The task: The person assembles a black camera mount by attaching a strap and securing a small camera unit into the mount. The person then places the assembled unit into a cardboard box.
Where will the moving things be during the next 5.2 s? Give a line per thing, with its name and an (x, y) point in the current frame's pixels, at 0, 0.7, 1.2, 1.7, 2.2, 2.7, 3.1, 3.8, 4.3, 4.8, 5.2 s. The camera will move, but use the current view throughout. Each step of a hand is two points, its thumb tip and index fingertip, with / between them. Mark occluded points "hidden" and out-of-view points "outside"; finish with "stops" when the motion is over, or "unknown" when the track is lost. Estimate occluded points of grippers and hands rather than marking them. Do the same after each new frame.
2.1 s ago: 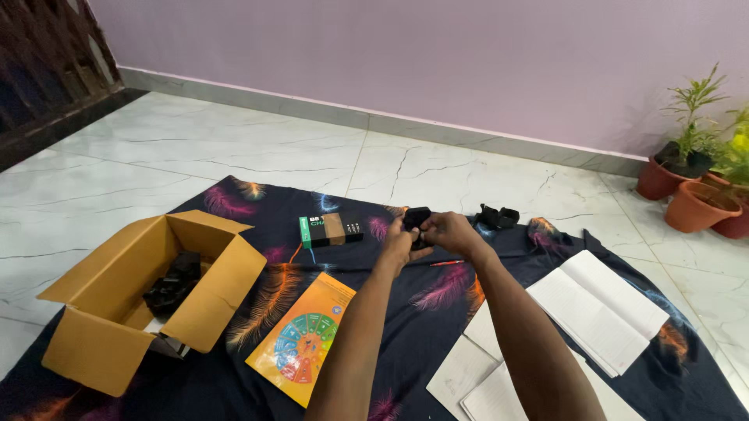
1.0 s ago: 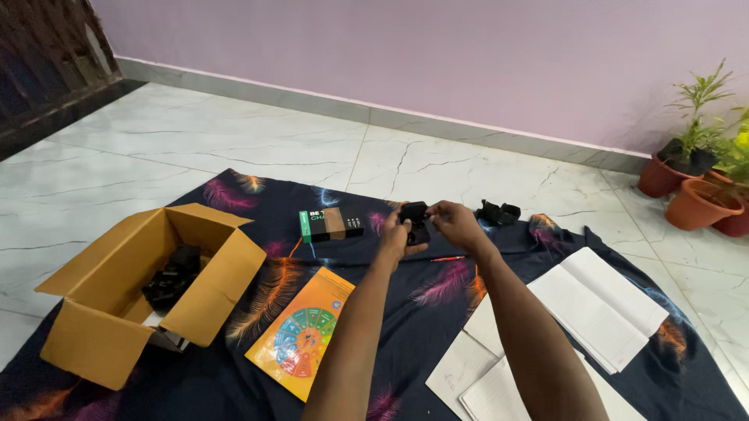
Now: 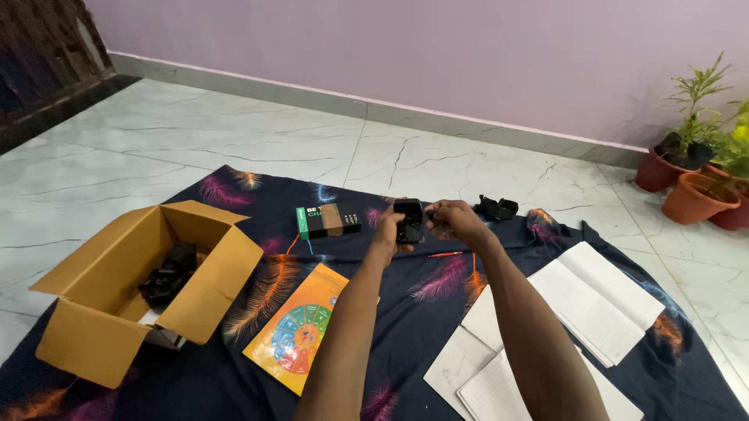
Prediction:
left hand: (402, 214)/(408, 205) (401, 213)/(406, 201) (413, 220)/(407, 203) (415, 220)/(408, 199) (399, 203)/(410, 201) (393, 198)/(410, 197) (409, 208)/(418, 191) (421, 210)/(396, 201) (418, 216)/(401, 199) stops
right hand: (438, 214)/(427, 212) (437, 214)/(425, 211) (432, 220)/(427, 212) (447, 208)/(433, 209) (441, 204)/(438, 216) (402, 223)/(425, 224) (427, 211)/(432, 221) (422, 209)/(427, 224) (423, 210)/(429, 222) stops

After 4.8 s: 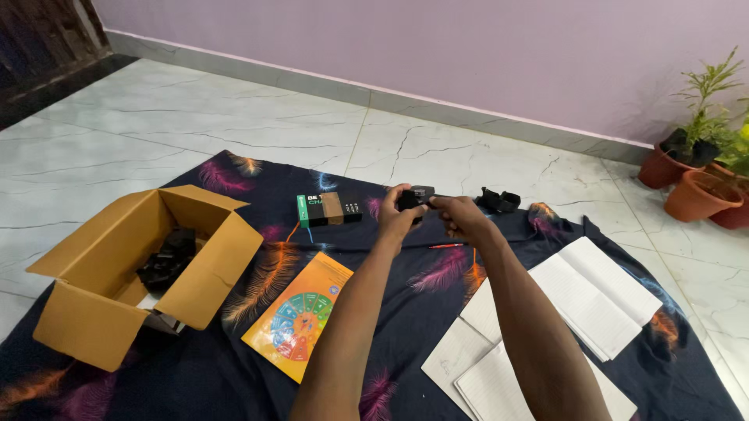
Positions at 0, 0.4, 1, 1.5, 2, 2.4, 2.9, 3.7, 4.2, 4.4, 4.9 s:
left hand: (426, 208)/(411, 187) (424, 211)/(412, 191) (422, 202)/(414, 187) (410, 194)/(421, 191) (403, 196)/(416, 194) (405, 197)/(418, 195) (404, 197)/(417, 187) (403, 197)/(409, 187) (403, 196)/(411, 186) (404, 195)/(410, 184) (398, 192)/(407, 185)
right hand: (435, 200)/(432, 211) (434, 203)/(437, 215) (430, 207)/(427, 202) (433, 199)/(427, 204) (430, 203)/(426, 202) (430, 202)/(425, 202) (430, 204)/(426, 204) (422, 208)/(417, 206) (427, 202)/(422, 203) (428, 205)/(425, 207) (433, 203)/(433, 204)

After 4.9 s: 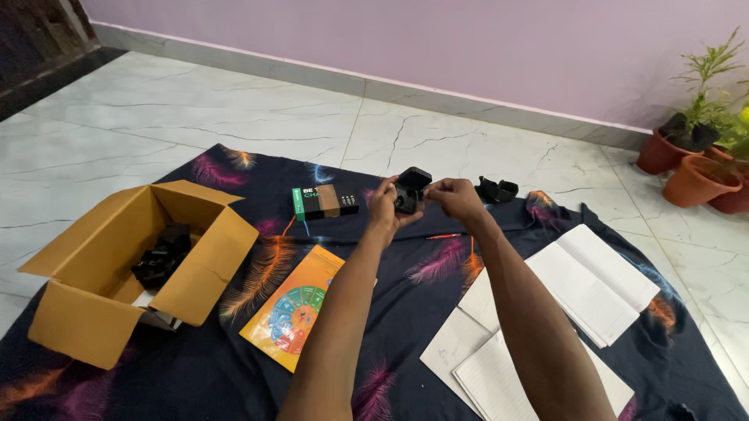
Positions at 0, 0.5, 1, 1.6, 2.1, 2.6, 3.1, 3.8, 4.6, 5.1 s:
right hand: (429, 194)/(429, 195) (426, 193)/(427, 196) (418, 190)/(421, 200) (416, 189)/(416, 193) (422, 202)/(416, 193) (422, 201)/(412, 190) (421, 197)/(418, 194) (417, 197)/(412, 188) stops

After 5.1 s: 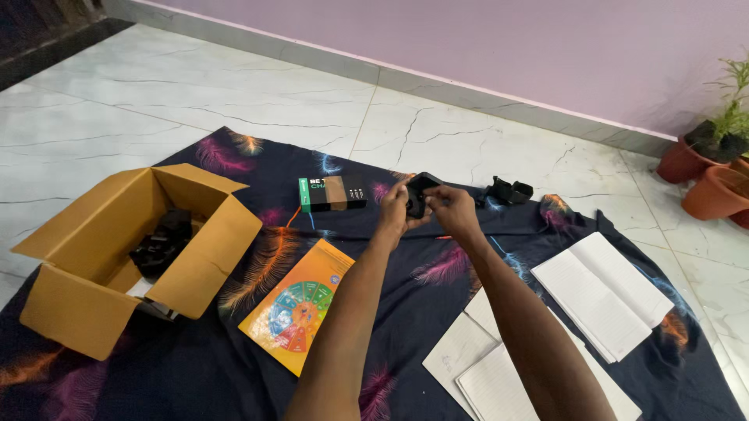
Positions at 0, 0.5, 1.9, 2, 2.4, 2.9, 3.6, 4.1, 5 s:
left hand: (402, 186)/(413, 177) (404, 186)/(414, 178) (394, 176)/(422, 184) (394, 175)/(424, 187) (394, 173)/(424, 189) (385, 174)/(411, 181) (385, 174)/(407, 180) (387, 175)/(410, 181) (403, 183)/(413, 181)
right hand: (430, 199)/(428, 190) (425, 198)/(428, 189) (418, 204)/(416, 199) (419, 205)/(416, 199) (419, 203)/(418, 199) (443, 188)/(431, 205) (428, 208)/(428, 196) (417, 208)/(421, 192) (418, 204)/(427, 200)

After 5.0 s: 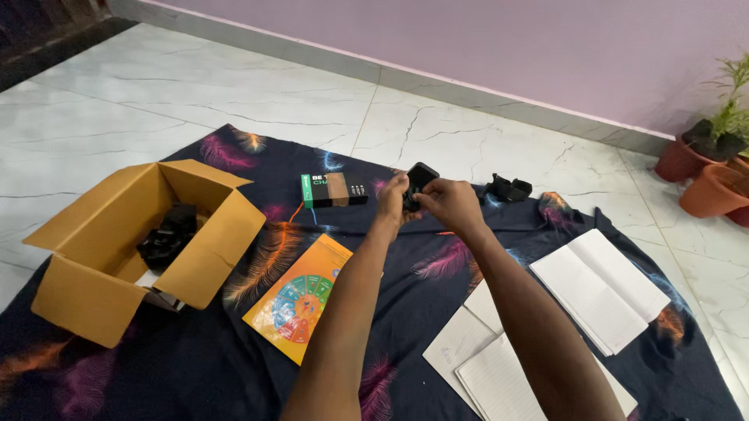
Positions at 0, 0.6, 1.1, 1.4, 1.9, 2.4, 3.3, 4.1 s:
left hand: (403, 177)/(413, 176) (400, 177)/(410, 177) (412, 186)/(409, 174) (413, 187)/(409, 174) (406, 177)/(410, 176) (390, 169)/(408, 177) stops
right hand: (418, 197)/(427, 193) (417, 199)/(419, 189) (442, 175)/(438, 180) (438, 181)/(433, 174) (422, 185)/(438, 181) (415, 197)/(418, 191) stops

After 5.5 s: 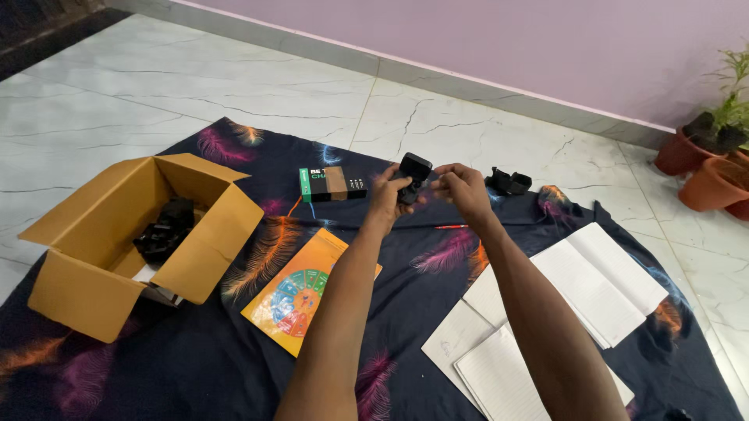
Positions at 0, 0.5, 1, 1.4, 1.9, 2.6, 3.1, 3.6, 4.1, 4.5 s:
left hand: (409, 178)/(410, 167) (412, 178)/(408, 165) (396, 165)/(410, 165) (398, 166)/(413, 166) (412, 180)/(414, 168) (412, 180)/(412, 168) (411, 179)/(413, 170) stops
right hand: (448, 176)/(437, 173) (425, 185)/(428, 176) (421, 182)/(425, 181) (418, 185)/(425, 179) (424, 183)/(430, 177) (424, 182)/(430, 177) (426, 181)/(429, 175) (429, 178)/(431, 177) (425, 186)/(429, 185) (433, 170)/(429, 178)

